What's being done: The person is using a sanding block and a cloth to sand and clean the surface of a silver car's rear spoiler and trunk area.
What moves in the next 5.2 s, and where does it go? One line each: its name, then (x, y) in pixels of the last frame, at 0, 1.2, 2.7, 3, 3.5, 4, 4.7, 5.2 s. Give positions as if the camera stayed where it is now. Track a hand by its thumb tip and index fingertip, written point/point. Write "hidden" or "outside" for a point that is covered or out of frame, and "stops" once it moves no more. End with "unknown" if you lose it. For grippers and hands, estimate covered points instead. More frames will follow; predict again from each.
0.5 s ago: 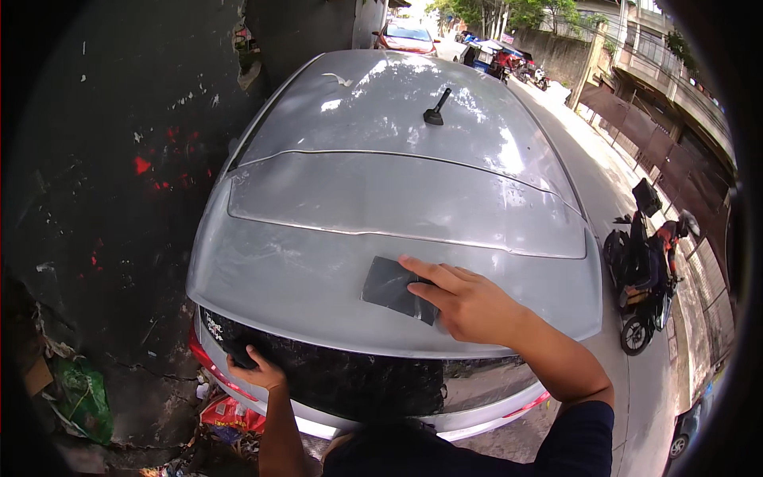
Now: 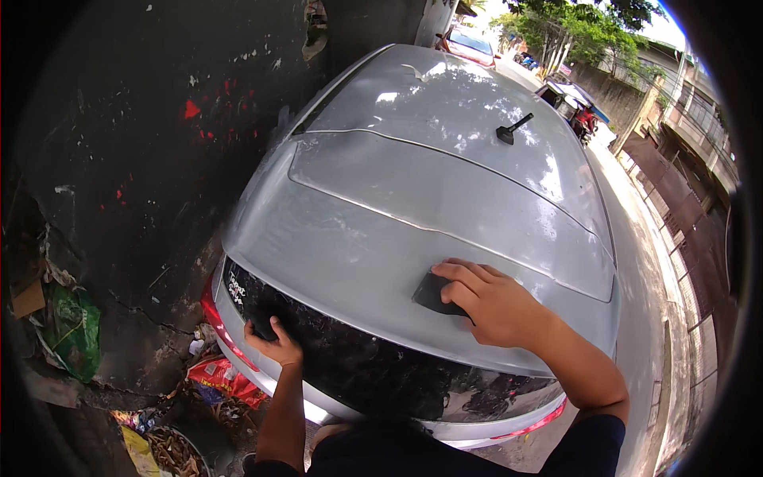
dark gray sandpaper sheet: (440, 293) (379, 250) hidden hidden hidden (296, 153) (293, 147) (292, 145)
left hand: (270, 317)/(247, 319) (280, 320)/(255, 322) (288, 318)/(263, 321) (286, 319)/(261, 321) (288, 319)/(263, 322) (287, 321)/(262, 323) (278, 323)/(254, 324) (277, 324)/(253, 324)
right hand: (468, 317)/(444, 295) (394, 307)/(372, 257) (274, 230)/(256, 211) (270, 219)/(257, 200) (290, 182)/(283, 165) (300, 160)/(297, 146) (290, 160)/(289, 141) (286, 167)/(291, 143)

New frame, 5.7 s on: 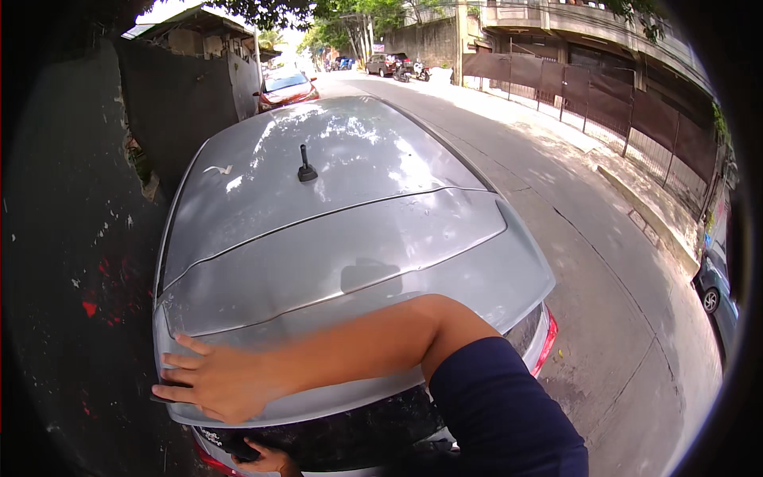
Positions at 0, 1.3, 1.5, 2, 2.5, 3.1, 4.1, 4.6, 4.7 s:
dark gray sandpaper sheet: (165, 394) (540, 356) (539, 357) (539, 356) (543, 351) (528, 367) (527, 368) (513, 364) (510, 365)
black sanding block: (244, 451) hidden hidden hidden hidden (217, 464) (246, 441) (266, 425) (263, 424)
left hand: (243, 434)/(231, 448) (172, 397)/(161, 411) (157, 395)/(144, 408) (154, 382)/(139, 390) (194, 405)/(179, 409) (203, 447)/(189, 451) (276, 417)/(243, 421) (273, 406)/(239, 406) (272, 406)/(239, 405)
right hand: (207, 406)/(161, 381) (541, 357)/(546, 353) (542, 360)/(544, 356) (542, 360)/(544, 355) (543, 352)/(550, 350) (528, 368)/(535, 360) (530, 365)/(532, 360) (509, 356)/(516, 356) (506, 357)/(513, 357)

